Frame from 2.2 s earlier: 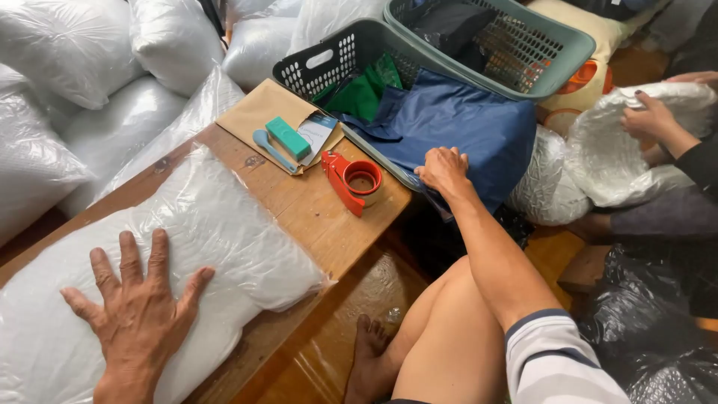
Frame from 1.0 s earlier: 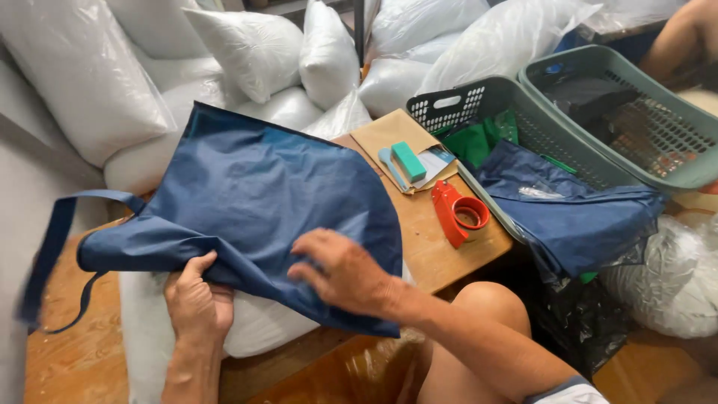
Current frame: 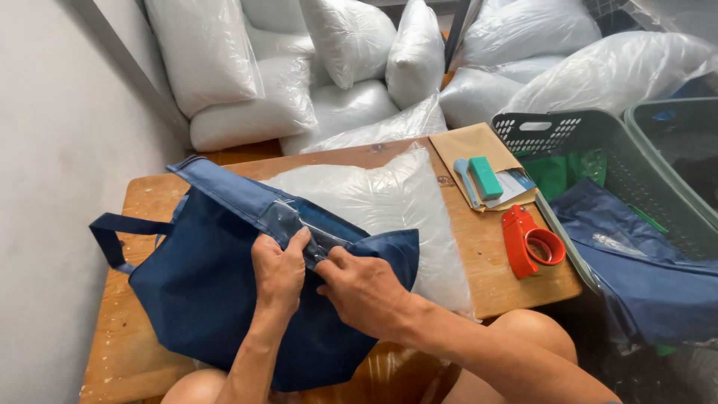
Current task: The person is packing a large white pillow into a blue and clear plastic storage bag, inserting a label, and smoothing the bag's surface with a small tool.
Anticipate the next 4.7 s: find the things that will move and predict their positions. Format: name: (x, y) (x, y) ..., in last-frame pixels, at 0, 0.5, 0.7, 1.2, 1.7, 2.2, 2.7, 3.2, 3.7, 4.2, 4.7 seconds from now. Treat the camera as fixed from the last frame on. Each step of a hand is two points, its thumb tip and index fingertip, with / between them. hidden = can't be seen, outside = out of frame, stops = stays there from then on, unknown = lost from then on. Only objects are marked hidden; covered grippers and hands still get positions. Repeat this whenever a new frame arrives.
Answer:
blue and clear plastic storage bag: (256, 275) (266, 261) (250, 211) (285, 220) (280, 262) (264, 249) (239, 218) (248, 208) (241, 215) (209, 206) (215, 213)
white pillow in plastic wrap: (353, 208) (353, 208) (353, 208) (353, 208) (353, 208) (353, 208) (353, 208) (353, 208) (353, 208) (316, 254) (316, 282)
left hand: (305, 234)/(300, 244) (299, 264)/(304, 264) (192, 274)/(186, 233) (88, 245)/(87, 229) (284, 249)/(229, 232) (256, 226)/(233, 165) (306, 231)/(282, 195) (330, 272)/(315, 204) (277, 193)/(283, 199) (208, 196)/(210, 191) (190, 225)/(195, 221)
right hand: (320, 284)/(321, 274) (324, 256)/(316, 253) (382, 193)/(373, 190) (461, 179)/(459, 162) (450, 195)/(465, 183) (377, 279)/(371, 204) (370, 218)/(360, 201) (408, 210)/(408, 211) (374, 167)/(382, 143) (370, 188)/(396, 162) (391, 238)/(412, 195)

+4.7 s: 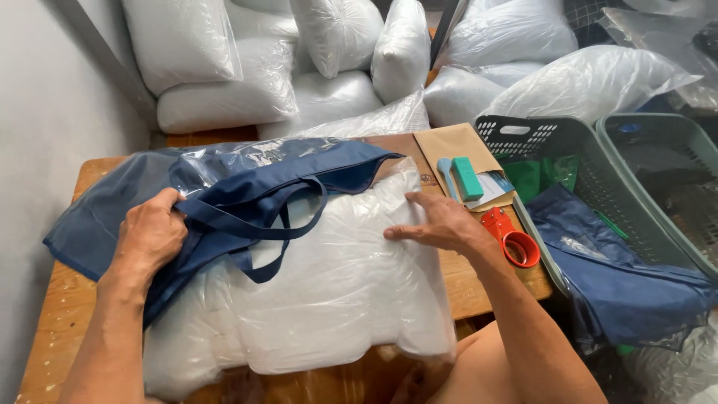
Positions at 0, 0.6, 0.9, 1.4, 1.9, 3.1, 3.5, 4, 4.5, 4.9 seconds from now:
blue and clear plastic storage bag: (202, 202) (227, 173) (272, 107) (298, 132) (298, 135) (301, 138) (307, 143) (289, 193) (291, 194) (301, 189)
white pillow in plastic wrap: (309, 281) (306, 262) (306, 262) (306, 262) (306, 262) (306, 262) (306, 262) (306, 262) (306, 262) (308, 249)
left hand: (175, 214)/(180, 210) (180, 150)/(188, 143) (205, 87)/(207, 82) (178, 90)/(188, 100) (194, 134)/(188, 113) (209, 153)/(211, 150) (188, 181)/(182, 201) (175, 259)/(167, 239) (152, 285)/(162, 276) (177, 295)/(180, 269)
right hand: (388, 239)/(409, 196) (393, 157)/(400, 160) (437, 121)/(434, 120) (424, 154)/(427, 147) (417, 140)/(423, 140) (433, 178)/(430, 179) (459, 170)/(448, 171) (432, 248)/(437, 255) (428, 230)/(414, 217) (447, 226)/(428, 211)

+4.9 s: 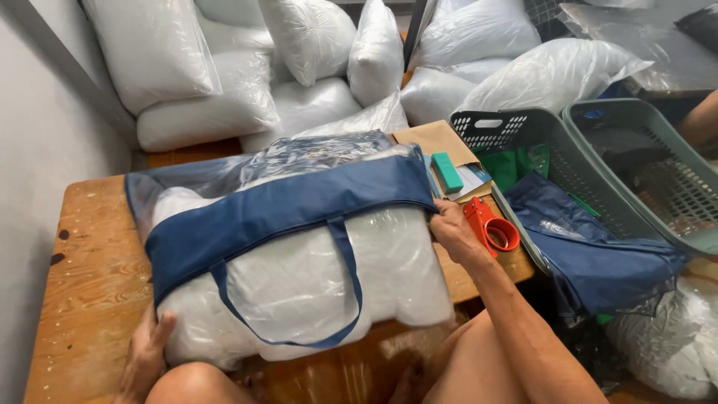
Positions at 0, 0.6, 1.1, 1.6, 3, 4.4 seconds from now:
blue and clear plastic storage bag: (286, 200) (266, 191) (278, 186) (275, 199) (283, 197) (280, 211)
white pillow in plastic wrap: (297, 258) (284, 235) (291, 229) (295, 225) (294, 208) (283, 199)
left hand: (170, 316)/(171, 290) (187, 265)/(155, 284) (139, 332)/(140, 279) (178, 287)/(141, 301) (186, 286)/(167, 280) (160, 296)/(140, 305)
right hand: (432, 223)/(412, 210) (406, 190)/(400, 205) (403, 230)/(409, 194) (398, 228)/(405, 192) (394, 240)/(409, 207) (419, 223)/(426, 238)

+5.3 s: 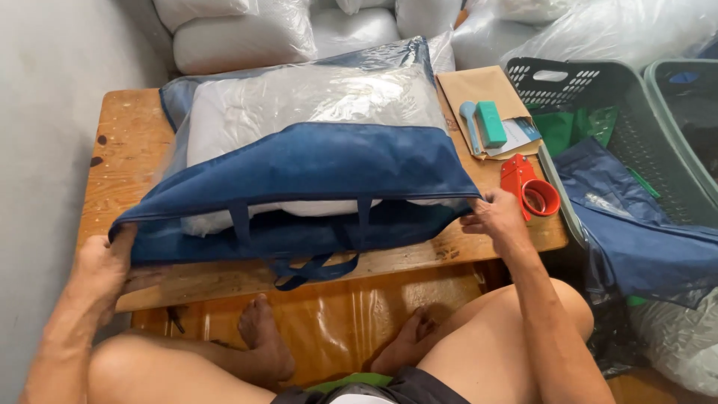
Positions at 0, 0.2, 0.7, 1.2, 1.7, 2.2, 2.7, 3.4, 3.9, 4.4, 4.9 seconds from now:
blue and clear plastic storage bag: (303, 151) (300, 155) (306, 161) (313, 171) (306, 164) (305, 175) (310, 175) (303, 163) (308, 163) (303, 168) (300, 162)
white pillow in plastic wrap: (309, 129) (309, 129) (309, 129) (317, 141) (309, 137) (303, 143) (308, 145) (307, 135) stops
left hand: (134, 220)/(149, 246) (157, 254)/(138, 251) (242, 215)/(185, 130) (324, 182)/(297, 120) (325, 184)/(294, 115) (325, 204)/(305, 125) (257, 179)/(210, 119) (276, 171)/(236, 102) (273, 163)/(231, 112) (328, 225)/(349, 138) (328, 227)/(349, 147)
right hand: (465, 189)/(473, 207) (417, 237)/(416, 238) (442, 142)/(446, 123) (377, 159)/(399, 109) (427, 114)/(431, 113) (360, 165)/(374, 112) (337, 240)/(326, 165) (387, 124)/(408, 89) (400, 176)/(410, 96) (450, 215)/(445, 160) (449, 181)/(449, 168)

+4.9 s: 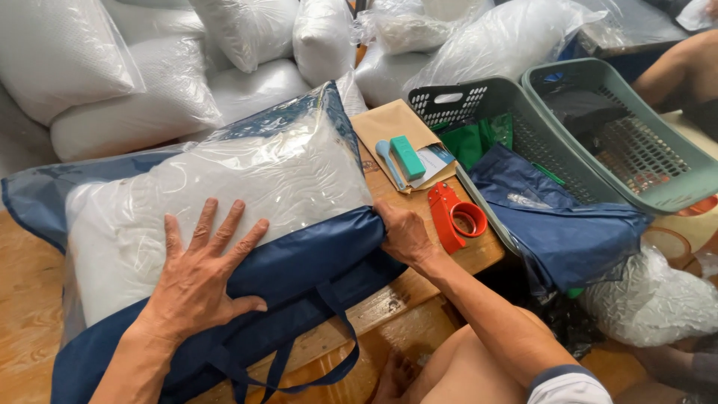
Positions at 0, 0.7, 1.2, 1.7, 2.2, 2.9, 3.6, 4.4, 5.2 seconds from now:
blue and clear plastic storage bag: (219, 241) (241, 241) stops
white and teal paper label: hidden (428, 163) (426, 159) (436, 154) (387, 102) (239, 222) (256, 233) (254, 233) (259, 223)
green rectangular block tool: (407, 157) (407, 157) (407, 157) (407, 157) (407, 156) (408, 155) (206, 220) (316, 167) (351, 150)
left hand: (264, 310)/(264, 223) (276, 289)/(263, 218) (275, 286)/(263, 220) (277, 288)/(266, 219) (272, 228)/(265, 199) (199, 236)/(177, 221) (211, 243)/(175, 224) (203, 241)/(177, 231) (253, 243)/(258, 208)
right hand: (380, 223)/(376, 211) (441, 162)/(455, 163) (431, 157)/(454, 144) (464, 140)/(472, 127) (379, 159)/(394, 134) (408, 169)/(409, 160) (236, 237)/(202, 210) (323, 186)/(318, 159) (352, 167)/(358, 136)

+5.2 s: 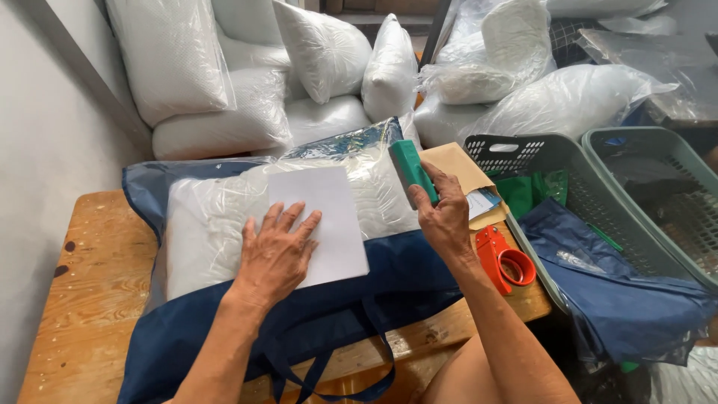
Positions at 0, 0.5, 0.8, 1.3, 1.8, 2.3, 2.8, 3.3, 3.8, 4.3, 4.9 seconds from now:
white and teal paper label: (317, 227) (322, 214) (337, 219) (326, 208) (322, 213) (332, 210) (342, 213) (336, 222) (327, 221) (331, 216) (350, 267)
green rectangular block tool: (413, 173) (370, 175) (316, 196) (315, 204) (353, 184) (406, 180) (400, 140) (366, 160) (352, 182) (329, 232) (382, 226)
left hand: (311, 243)/(320, 213) (331, 240)/(301, 217) (340, 264)/(310, 229) (343, 266)/(300, 219) (350, 269)/(305, 220) (306, 257)/(315, 223) (297, 217)/(301, 227) (291, 226)/(292, 233) (288, 227)/(287, 228) (284, 225)/(286, 229) (307, 233)/(315, 227)
right hand: (410, 188)/(420, 161) (372, 196)/(372, 166) (325, 215)/(315, 189) (323, 223)/(312, 197) (358, 206)/(351, 175) (409, 195)/(413, 171) (399, 176)/(412, 141) (368, 171)/(365, 156) (355, 202)/(349, 176) (339, 256)/(327, 227) (393, 247)/(377, 214)

